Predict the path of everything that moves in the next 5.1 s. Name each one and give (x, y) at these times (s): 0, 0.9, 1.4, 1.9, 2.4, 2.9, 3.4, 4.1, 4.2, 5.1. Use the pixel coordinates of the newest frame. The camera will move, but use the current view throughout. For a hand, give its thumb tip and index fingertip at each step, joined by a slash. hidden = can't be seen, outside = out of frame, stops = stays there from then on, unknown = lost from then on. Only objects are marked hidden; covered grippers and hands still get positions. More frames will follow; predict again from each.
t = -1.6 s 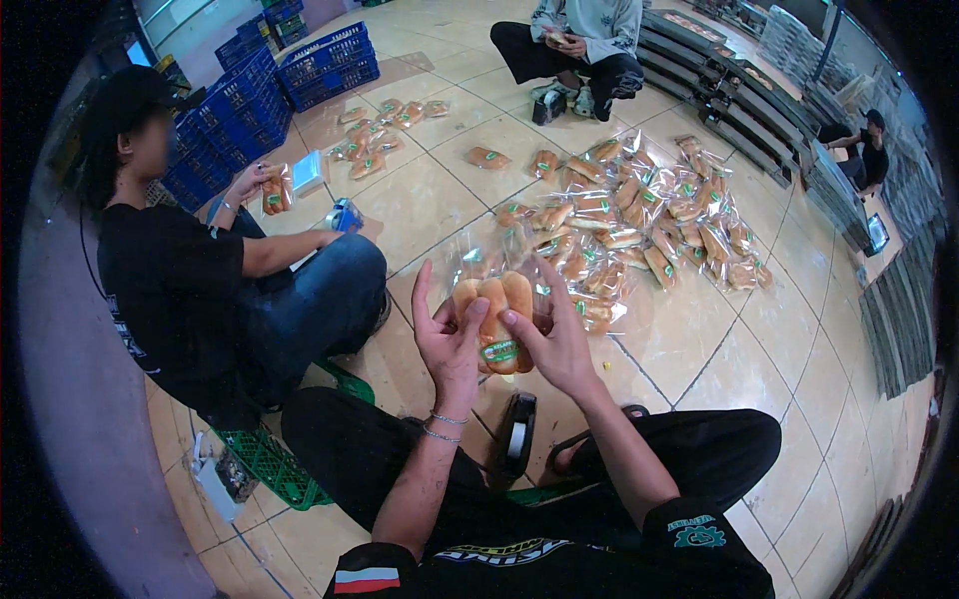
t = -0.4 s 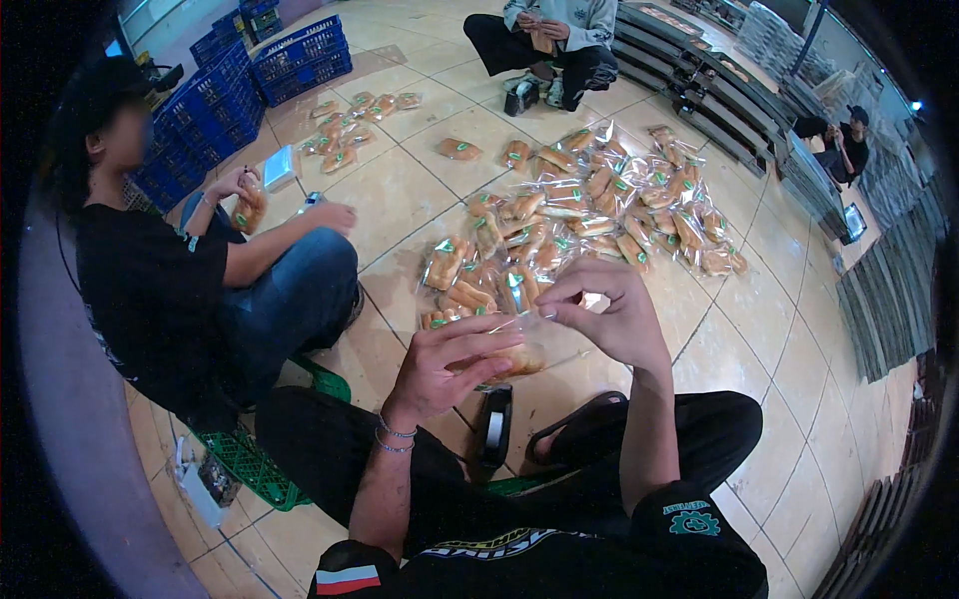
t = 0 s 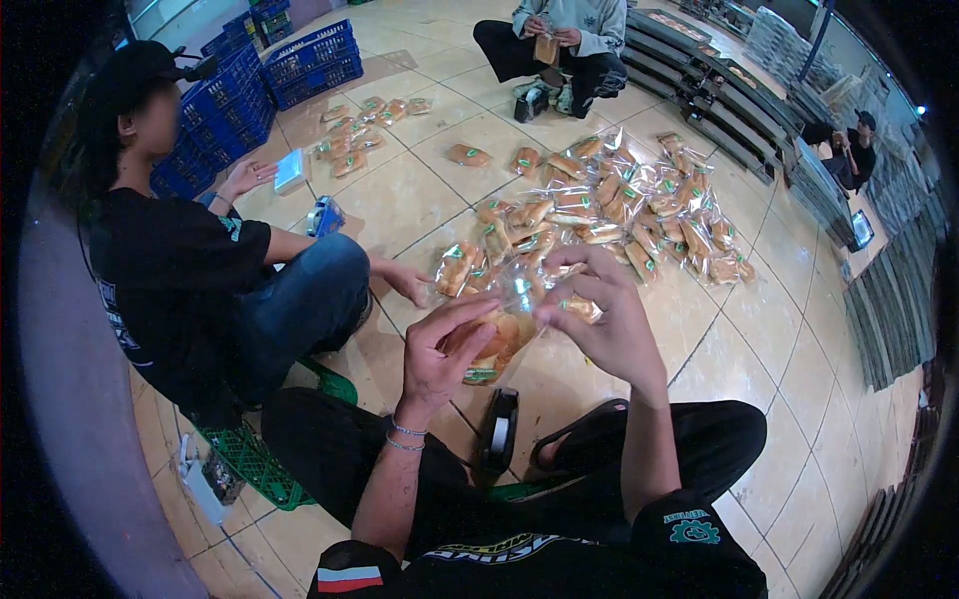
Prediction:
clear bag of bread rolls with green label: (491, 338) (484, 342) (480, 357) (477, 362) (495, 367) (495, 359) (488, 335) (489, 337) (501, 345) (478, 332)
left hand: (492, 326)/(494, 298) (466, 311)/(463, 288) (456, 309)/(452, 295) (457, 317)/(455, 303) (472, 317)/(463, 306) (470, 307)/(464, 301) (473, 322)/(464, 307) (476, 321)/(474, 321) (476, 316)/(484, 315) (488, 334)/(466, 286)
right hand: (542, 313)/(547, 287) (495, 310)/(497, 275) (492, 314)/(479, 293) (492, 314)/(486, 298) (503, 303)/(507, 295) (503, 305)/(505, 298) (503, 314)/(501, 295) (504, 312)/(514, 304) (507, 306)/(517, 309) (524, 302)/(515, 286)

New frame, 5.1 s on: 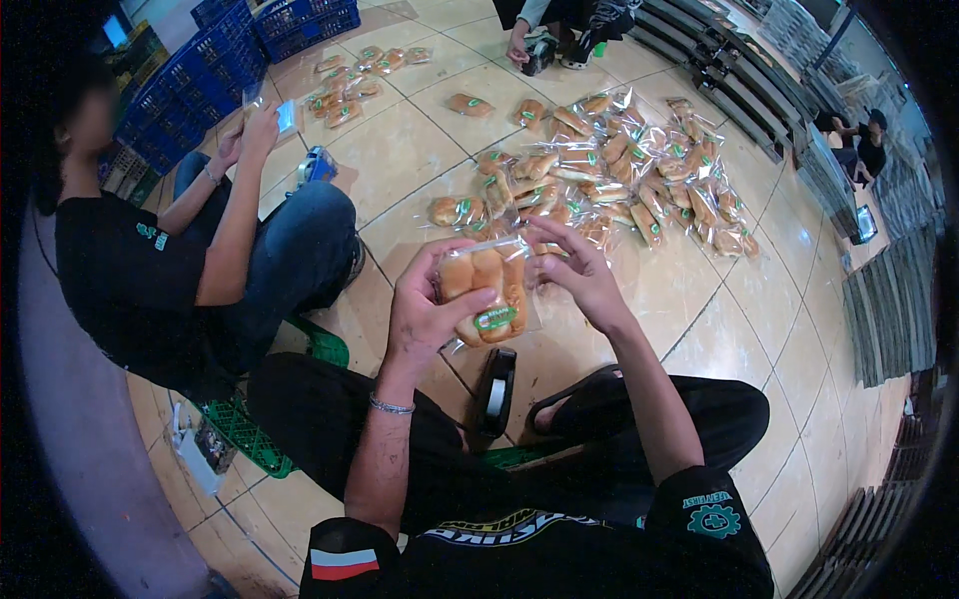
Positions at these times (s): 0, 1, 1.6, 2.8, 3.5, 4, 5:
clear bag of bread rolls with green label: (484, 292) (448, 273) (477, 298) (497, 260) hidden hidden hidden
clear bag of bread rolls with green label: hidden hidden hidden (449, 289) (470, 287) (507, 274) (483, 278)
left hand: (495, 295)/(473, 242) (446, 254)/(429, 227) (490, 293)/(484, 252) (467, 271)/(447, 257) (471, 288)/(453, 297) (460, 220)/(427, 192) (493, 265)/(431, 201)
right hand: (535, 262)/(525, 244) (510, 327)/(513, 325) (502, 266)/(501, 246) (542, 247)/(529, 246) (543, 274)/(543, 256) (508, 290)/(510, 248) (513, 247)/(565, 183)

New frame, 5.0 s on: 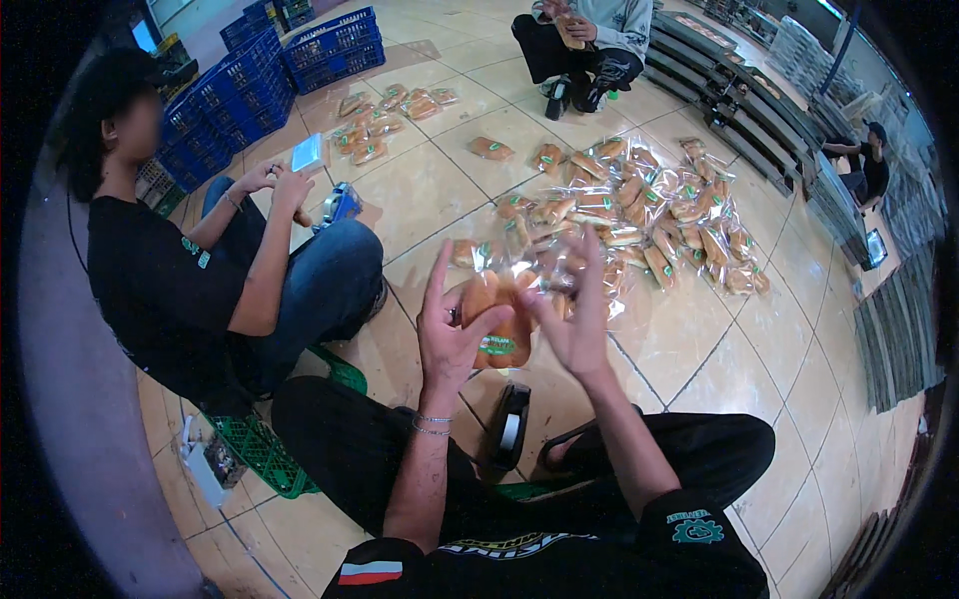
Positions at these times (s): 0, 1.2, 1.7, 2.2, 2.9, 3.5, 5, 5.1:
clear bag of bread rolls with green label: (498, 317) (516, 336) (518, 349) (514, 357) (528, 341) (515, 323) (515, 333) (505, 333)
left hand: (507, 305)/(450, 242) (496, 309)/(493, 289) (496, 313)/(493, 294) (497, 322)/(496, 309) (503, 314)/(498, 306) (502, 322)/(495, 297) (519, 334)/(506, 289) (517, 338)/(498, 286)
right hand: (526, 288)/(575, 227) (523, 303)/(520, 280) (523, 309)/(513, 289) (529, 312)/(525, 293) (537, 306)/(541, 298) (528, 317)/(528, 300) (528, 331)/(522, 290) (530, 314)/(527, 290)

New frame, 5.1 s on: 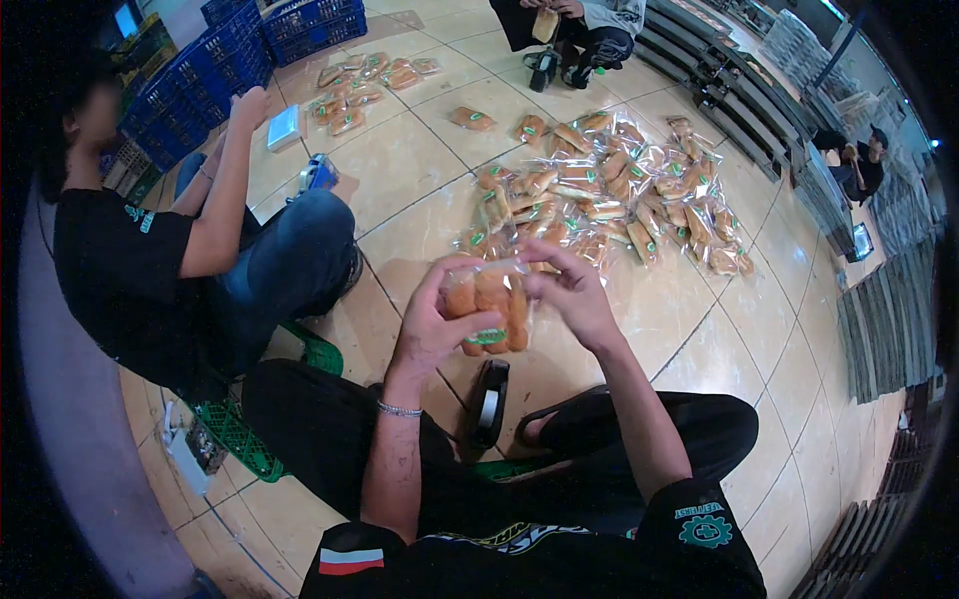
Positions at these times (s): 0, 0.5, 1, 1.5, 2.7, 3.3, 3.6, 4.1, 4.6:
clear bag of bread rolls with green label: (487, 308) (459, 282) (452, 288) (467, 311) (484, 282) hidden hidden hidden hidden
clear bag of bread rolls with green label: hidden (524, 272) (524, 272) hidden hidden (542, 277) (547, 242) (540, 271) (490, 293)
left hand: (500, 315)/(481, 260) (458, 269)/(440, 240) (458, 275)/(438, 240) (481, 311)/(474, 263) (431, 277)/(403, 238) (448, 264)/(434, 241) (441, 271)/(428, 249) (473, 300)/(446, 246) (501, 289)/(481, 254)
right hand: (514, 289)/(511, 265) (492, 382)/(496, 380) (500, 341)/(503, 342) (489, 274)/(490, 251) (519, 257)/(511, 256) (548, 297)/(557, 296) (560, 232)/(560, 220) (540, 273)/(533, 268) (542, 239)/(557, 184)

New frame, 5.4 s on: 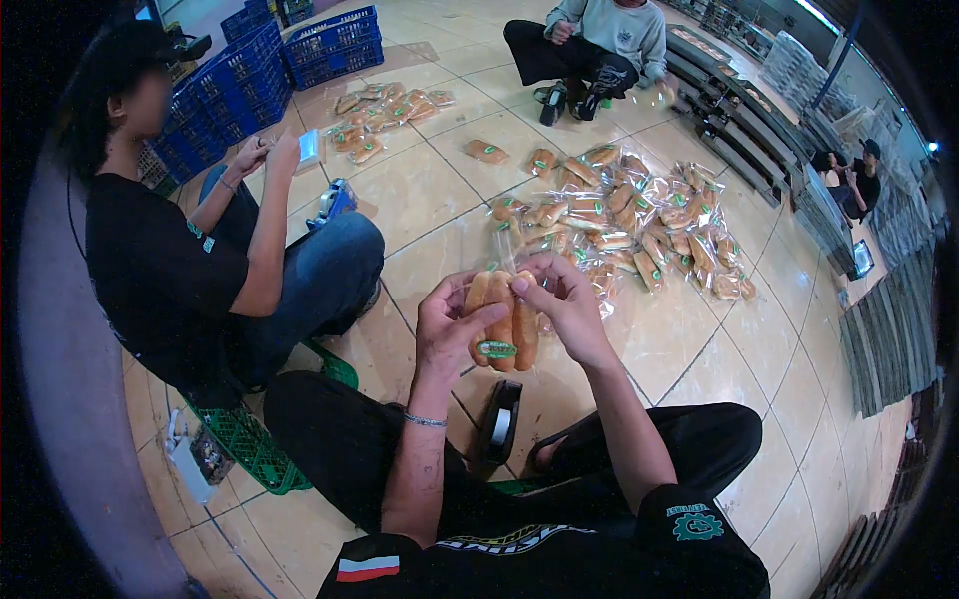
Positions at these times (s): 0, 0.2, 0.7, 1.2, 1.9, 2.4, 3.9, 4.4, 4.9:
clear bag of bread rolls with green label: (502, 319) (506, 319) (490, 308) (508, 339) (500, 345) (509, 351) (510, 337) (511, 340) (488, 315)
left hand: (506, 307)/(490, 269) (500, 296)/(475, 256) (485, 286)/(439, 242) (488, 299)/(484, 282) (482, 310)/(481, 298) (495, 313)/(497, 298) (491, 311)/(491, 322) (485, 304)/(487, 299) (498, 319)/(480, 278)
right hand: (514, 281)/(519, 275) (518, 271)/(520, 259) (499, 293)/(520, 241) (511, 294)/(513, 284) (514, 296)/(510, 287) (514, 300)/(514, 293) (521, 308)/(536, 305) (516, 342)/(518, 304) (535, 315)/(542, 312)

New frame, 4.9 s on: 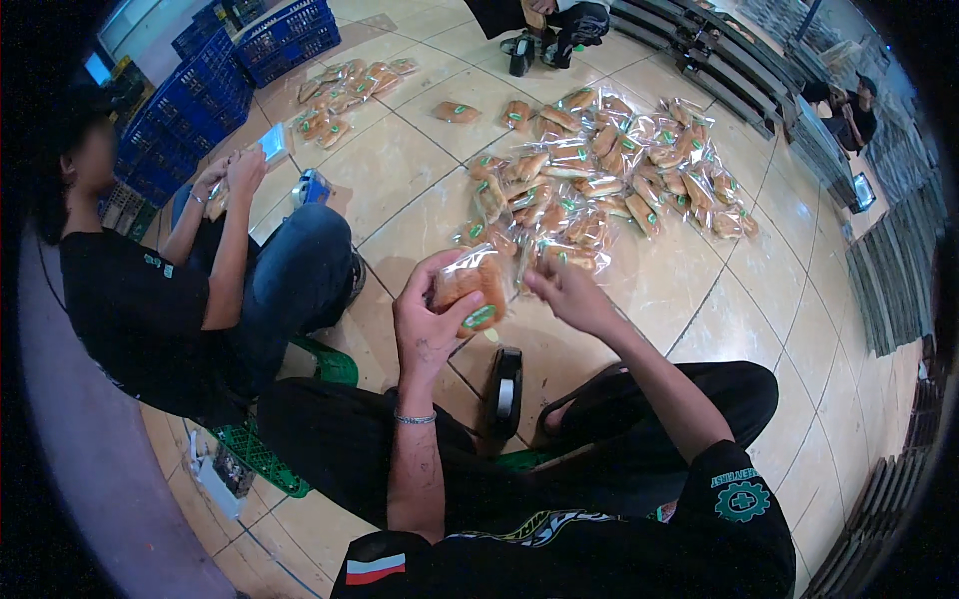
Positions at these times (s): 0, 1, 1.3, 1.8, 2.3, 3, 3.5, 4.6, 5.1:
clear bag of bread rolls with green label: (469, 291) (440, 289) (445, 301) (468, 300) (481, 303) (343, 72) hidden hidden hidden
clear bag of bread rolls with green label: hidden (565, 266) (565, 266) (565, 266) (565, 266) (565, 266) (560, 279) (518, 314) (504, 308)
left hand: (482, 292)/(456, 251) (451, 280)/(424, 246) (451, 287)/(431, 252) (485, 314)/(475, 269) (480, 314)/(481, 274) (388, 261)/(383, 252) (427, 269)/(420, 256) (401, 252)/(394, 227) (510, 302)/(482, 250)
right hand: (525, 279)/(533, 275) (512, 334)/(516, 334) (499, 262)/(501, 251) (489, 258)/(485, 251) (501, 263)/(502, 248) (549, 232)/(557, 207) (551, 298)/(568, 271) (527, 273)/(536, 268) (518, 244)/(524, 232)

